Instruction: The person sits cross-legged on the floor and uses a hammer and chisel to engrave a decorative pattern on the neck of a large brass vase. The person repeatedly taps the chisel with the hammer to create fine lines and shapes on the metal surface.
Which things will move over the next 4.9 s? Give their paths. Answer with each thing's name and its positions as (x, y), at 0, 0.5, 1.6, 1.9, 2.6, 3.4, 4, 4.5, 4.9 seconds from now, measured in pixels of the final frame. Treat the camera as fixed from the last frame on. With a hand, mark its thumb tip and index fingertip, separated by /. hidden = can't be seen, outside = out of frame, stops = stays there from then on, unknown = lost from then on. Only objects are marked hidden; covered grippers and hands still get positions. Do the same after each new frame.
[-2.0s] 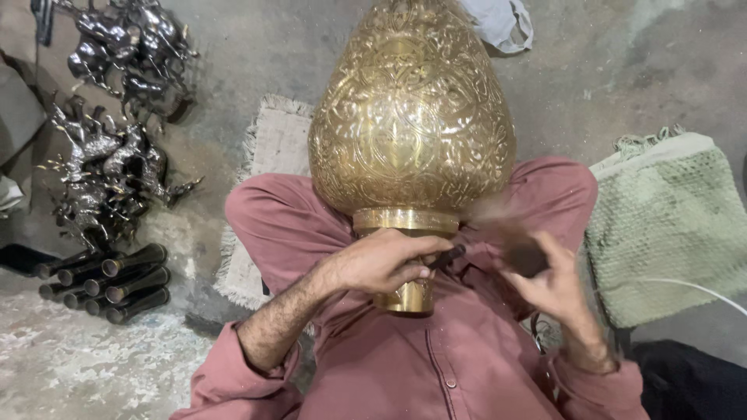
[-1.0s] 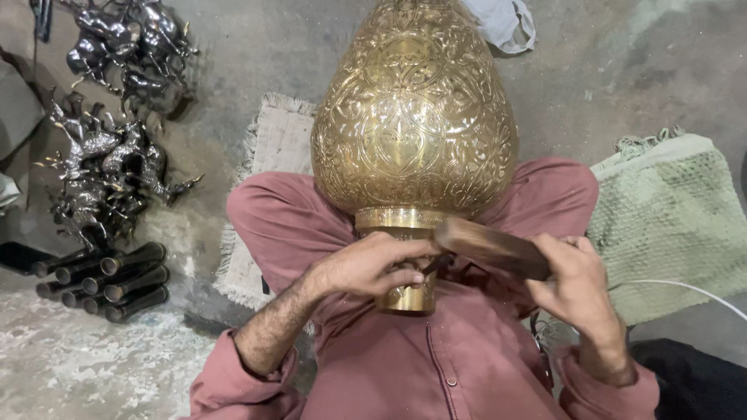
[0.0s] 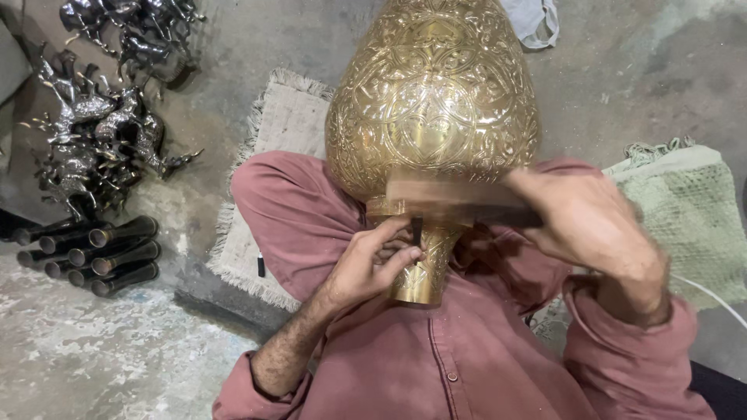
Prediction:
wooden hammer stick: (490, 204) (486, 193) (491, 206) (516, 219) (517, 240) (509, 206) (510, 223) (566, 240) (535, 217)
small dark metal chisel: (417, 234) (393, 241) (421, 234) (443, 243) (443, 250) (427, 231) (444, 244) (452, 256) (445, 246)
left hand: (416, 253)/(414, 218) (406, 256)/(398, 235) (424, 256)/(419, 233) (435, 261)/(451, 226) (430, 268)/(453, 237) (419, 253)/(430, 216) (435, 259)/(455, 228) (436, 268)/(463, 249) (429, 261)/(451, 234)
right hand: (515, 213)/(505, 185) (485, 176)/(479, 172) (513, 224)/(499, 198) (530, 253)/(526, 221) (526, 257)/(530, 235) (522, 236)/(530, 214) (511, 240)/(514, 222) (526, 255)/(532, 226) (512, 244)/(516, 213)

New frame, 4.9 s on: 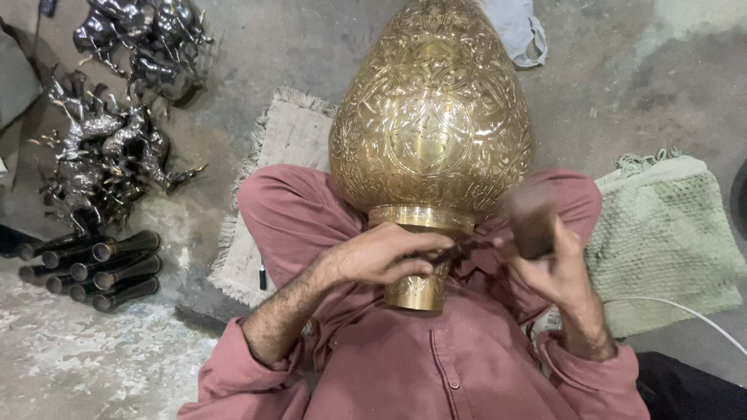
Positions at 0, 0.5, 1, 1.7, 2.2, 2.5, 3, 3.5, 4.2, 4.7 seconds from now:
wooden hammer stick: (532, 226) (483, 198) (459, 200) (437, 191) (505, 168) (526, 211) (508, 210) (485, 203) (486, 194) (439, 208)
small dark metal chisel: (446, 255) (416, 239) (398, 248) (401, 250) (366, 228) (379, 223) (404, 225) hidden hidden hidden
left hand: (431, 271)/(451, 244) (412, 263)/(412, 229) (408, 267)/(400, 246) (409, 271)/(402, 244) (378, 242)/(370, 218) (388, 241)/(382, 213) (412, 236)/(410, 210) (412, 238)/(415, 220) (411, 241)/(404, 226) (406, 239)/(400, 226)
right hand: (511, 253)/(513, 222) (507, 217)/(500, 198) (453, 193)/(441, 171) (461, 192)/(441, 178) (507, 210)/(517, 174) (508, 245)/(525, 220) (511, 239)/(528, 204) (500, 204)/(482, 177) (477, 192)/(473, 178) (451, 199)/(453, 184)

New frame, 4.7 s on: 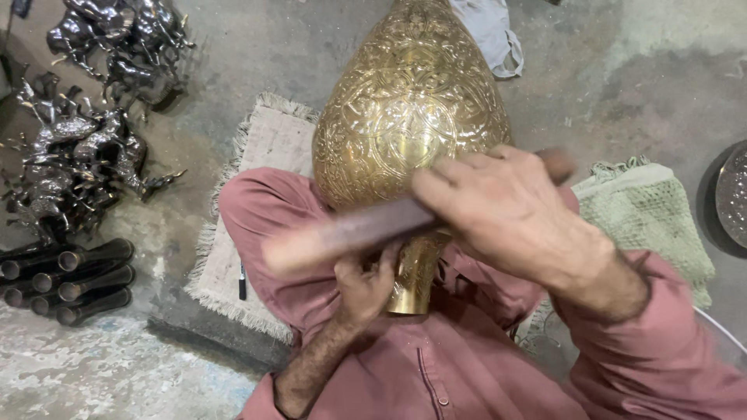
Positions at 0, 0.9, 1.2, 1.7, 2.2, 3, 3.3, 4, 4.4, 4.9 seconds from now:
wooden hammer stick: (423, 211) (441, 209) (466, 192) (490, 193) (487, 216) (485, 203) (505, 176) (494, 189) (474, 190) (407, 200)
small dark metal chisel: hidden hidden hidden (406, 219) (422, 228) (395, 220) (402, 222) (403, 221) (381, 230) (372, 237)
left hand: (390, 245)/(384, 232) (379, 255)/(367, 241) (387, 248)/(378, 229) (402, 242)/(400, 210) (407, 249)/(423, 217) (397, 239)/(400, 206) (404, 240)/(407, 207) (403, 239)/(400, 206) (395, 239)/(387, 217) (381, 248)/(369, 231)
right hand: (434, 202)/(436, 187) (434, 212)/(438, 191) (469, 190)/(462, 176) (509, 223)/(505, 186) (516, 234)/(517, 198) (507, 226)/(507, 198) (507, 193)/(520, 166) (510, 185)/(508, 174) (479, 185)/(472, 174) (431, 188)/(425, 179)

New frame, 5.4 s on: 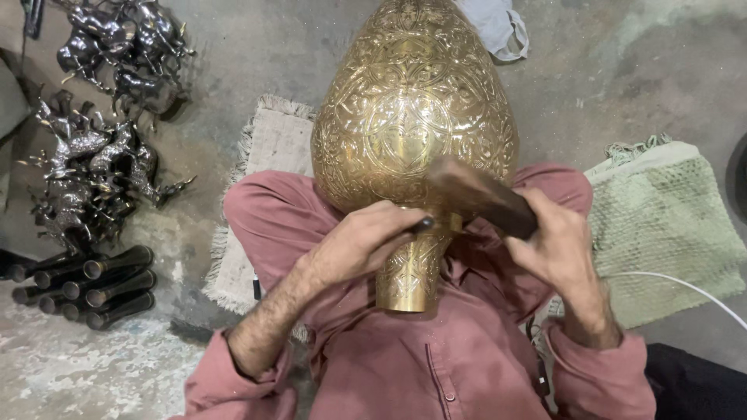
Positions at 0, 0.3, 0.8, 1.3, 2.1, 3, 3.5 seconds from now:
wooden hammer stick: (490, 201) (555, 222) (609, 249) (556, 248) (520, 239) (446, 171) (492, 181)
small dark metal chisel: (418, 225) (428, 228) (434, 236) (437, 234) (430, 236) (386, 217) (390, 218)
left hand: (408, 239)/(423, 218) (409, 244)/(433, 214) (406, 249)/(439, 225) (407, 248)/(442, 228) (397, 250)/(433, 229) (393, 233)/(392, 215) (400, 233)/(395, 210)
right hand: (509, 222)/(512, 194) (513, 242)/(534, 217) (526, 248)/(547, 234) (517, 248)/(540, 230) (527, 244)/(539, 214) (479, 164)/(471, 159) (493, 162)/(493, 165)

